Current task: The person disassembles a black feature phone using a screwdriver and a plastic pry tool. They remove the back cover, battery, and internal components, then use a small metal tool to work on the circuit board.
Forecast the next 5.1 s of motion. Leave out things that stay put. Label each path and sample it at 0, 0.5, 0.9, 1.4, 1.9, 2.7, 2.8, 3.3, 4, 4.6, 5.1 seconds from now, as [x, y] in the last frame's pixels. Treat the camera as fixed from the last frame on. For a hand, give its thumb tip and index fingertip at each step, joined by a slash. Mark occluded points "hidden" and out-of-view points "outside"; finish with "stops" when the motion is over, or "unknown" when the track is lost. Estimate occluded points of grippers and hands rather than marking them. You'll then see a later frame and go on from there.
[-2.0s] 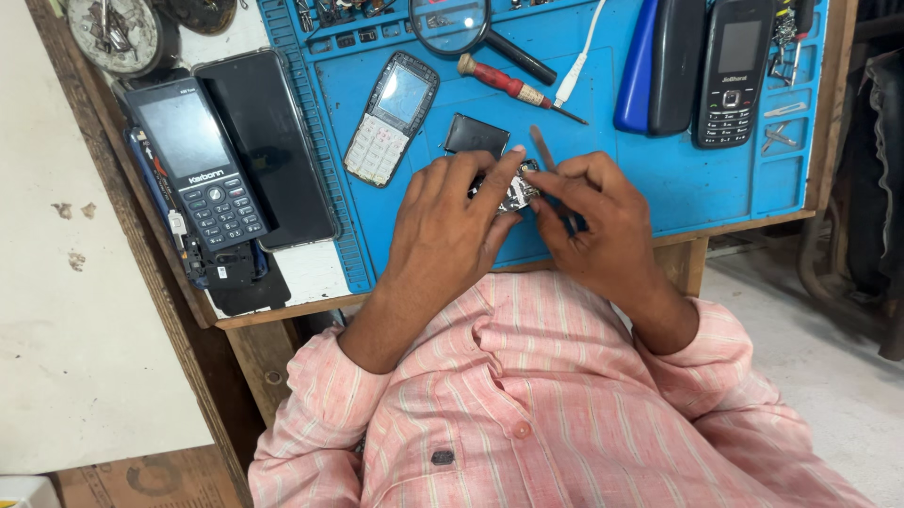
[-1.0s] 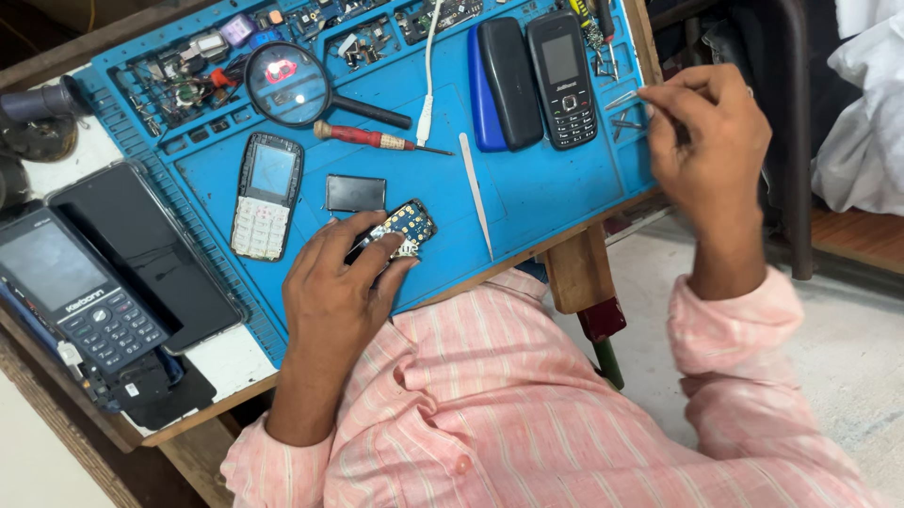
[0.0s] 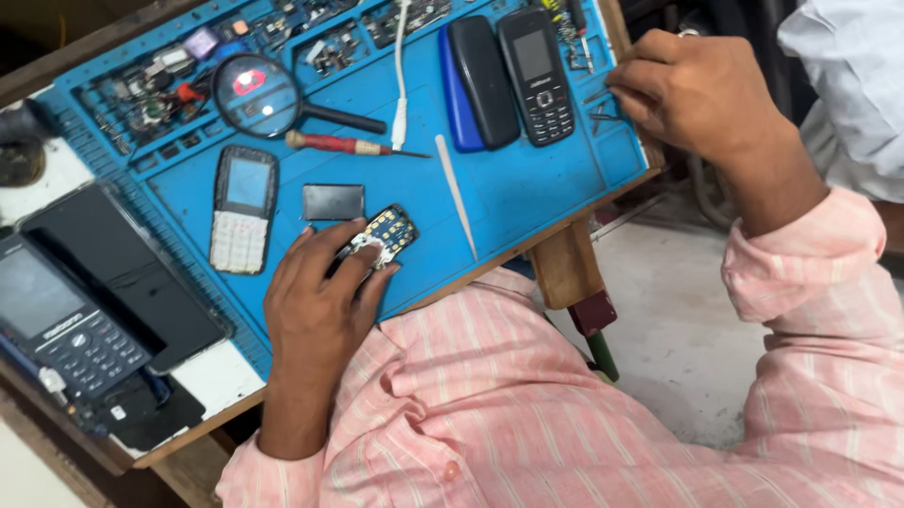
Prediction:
opened phone with exposed circuit board: [376, 241] [366, 242] [363, 234] [362, 231] [362, 233] [354, 223] [354, 222] [353, 218] [350, 213] [345, 212] [344, 207]
left hand: [395, 270]/[375, 250] [387, 267]/[369, 245] [382, 261]/[361, 239] [376, 258]/[357, 237] [378, 260]/[357, 237] [370, 248]/[348, 222] [370, 246]/[348, 222] [369, 244]/[348, 220] [367, 239]/[346, 215] [362, 235]/[340, 211] [360, 232]/[338, 208]
right hand: [615, 95]/[620, 86] [607, 101]/[619, 86] [614, 96]/[595, 76] [589, 96]/[602, 76] [585, 87]/[597, 62] [613, 72]/[613, 56] [616, 68]/[610, 55] [608, 69]/[597, 59] [611, 64]/[600, 56] [607, 57]/[596, 49] [612, 52]/[601, 44]

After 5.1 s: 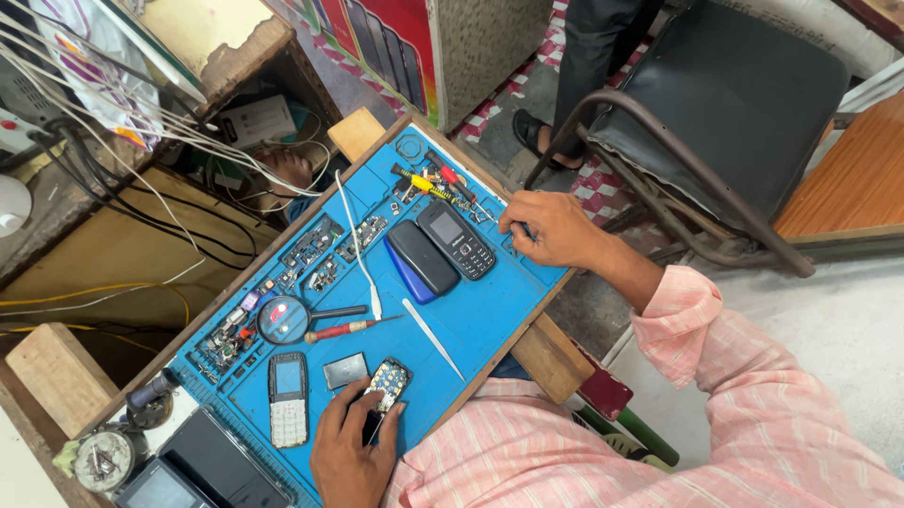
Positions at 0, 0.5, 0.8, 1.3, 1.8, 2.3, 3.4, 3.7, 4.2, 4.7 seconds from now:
opened phone with exposed circuit board: [383, 394] [385, 395] [386, 397] [388, 398] [385, 416] [394, 411] [402, 415] stops
small metal blade: hidden hidden hidden hidden [503, 268] [422, 378] [432, 387] [430, 392] stops
left hand: [399, 409]/[378, 396] [400, 411]/[381, 397] [401, 414]/[382, 397] [393, 422]/[383, 400] [398, 435]/[381, 417] [411, 437]/[396, 417] [422, 440]/[405, 419] stops
right hand: [516, 230]/[506, 229] [517, 231]/[506, 230] [517, 232]/[507, 230] [516, 232]/[506, 232] [511, 264]/[499, 261] [432, 379]/[420, 372] [439, 393]/[437, 389] stops

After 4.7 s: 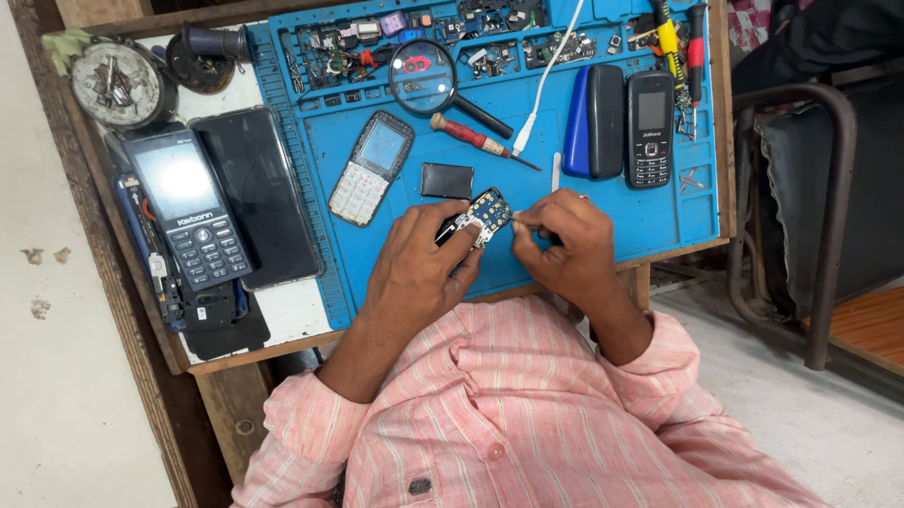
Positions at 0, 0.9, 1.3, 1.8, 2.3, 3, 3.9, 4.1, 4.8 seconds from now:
right hand: [516, 222]/[520, 216] [516, 221]/[519, 215] [508, 214]/[510, 203] [510, 211]/[511, 200] [517, 222]/[519, 216] [518, 221]/[523, 218] [518, 227]/[525, 223] stops

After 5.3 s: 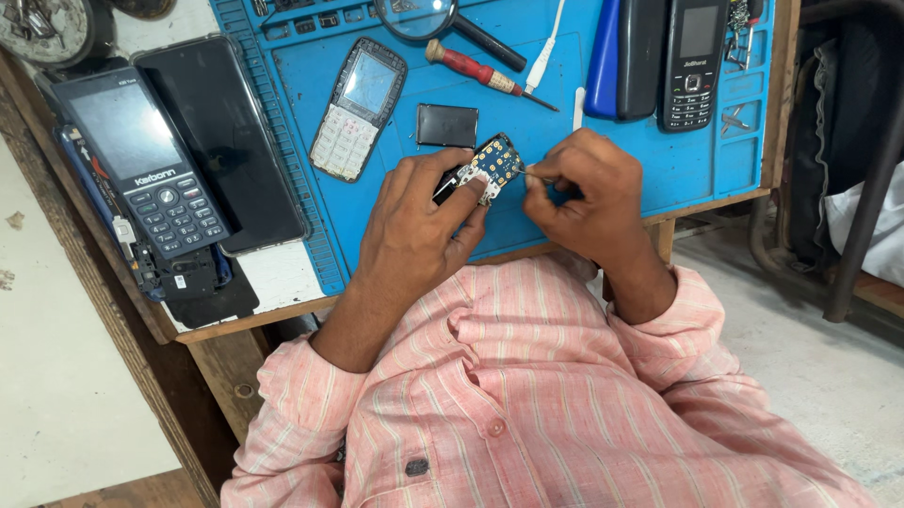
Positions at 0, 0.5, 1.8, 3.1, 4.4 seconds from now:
opened phone with exposed circuit board: [482, 171] [469, 193] stops
small metal blade: [521, 169] [532, 190] [512, 203] stops
left hand: [483, 213]/[484, 182] [456, 224]/[471, 199] [453, 217]/[460, 205] stops
right hand: [533, 176]/[540, 170] [542, 195]/[540, 184] [520, 204]/[521, 201] stops

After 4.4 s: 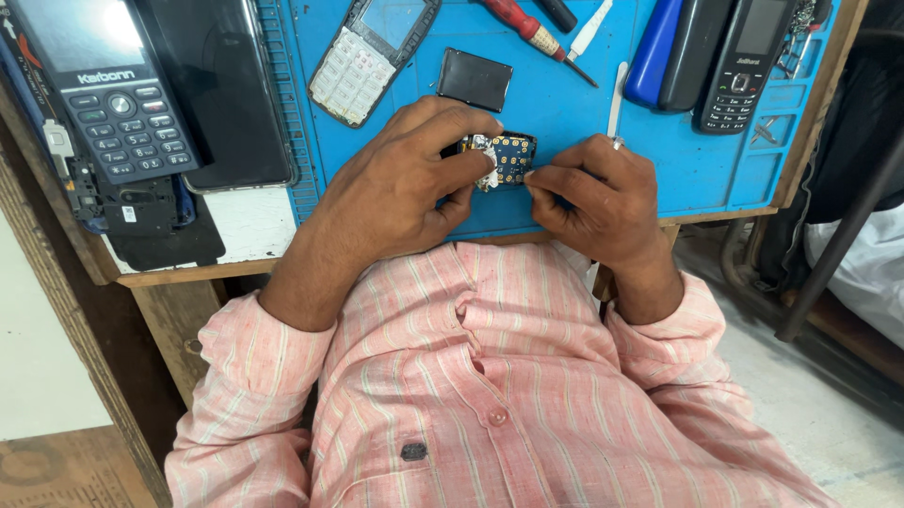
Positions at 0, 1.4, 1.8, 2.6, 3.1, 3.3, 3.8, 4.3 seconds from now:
opened phone with exposed circuit board: [487, 161] [486, 161] [488, 161] [486, 161] [486, 163] [487, 163] [491, 163] [510, 126]
small metal blade: [524, 178] [523, 176] [522, 174] [524, 175] [525, 179] [524, 180] [534, 173] [596, 142]
left hand: [468, 185]/[480, 172] [467, 186]/[480, 173] [467, 188]/[480, 175] [467, 188]/[479, 174] [467, 188]/[479, 174] [469, 189]/[481, 176] [469, 199]/[486, 172] [520, 174]/[515, 134]
right hand: [532, 178]/[538, 178] [530, 179]/[535, 178] [528, 176]/[536, 174] [532, 178]/[537, 177] [533, 179]/[538, 178] [532, 180]/[536, 178] [544, 174]/[548, 165] [606, 138]/[613, 134]

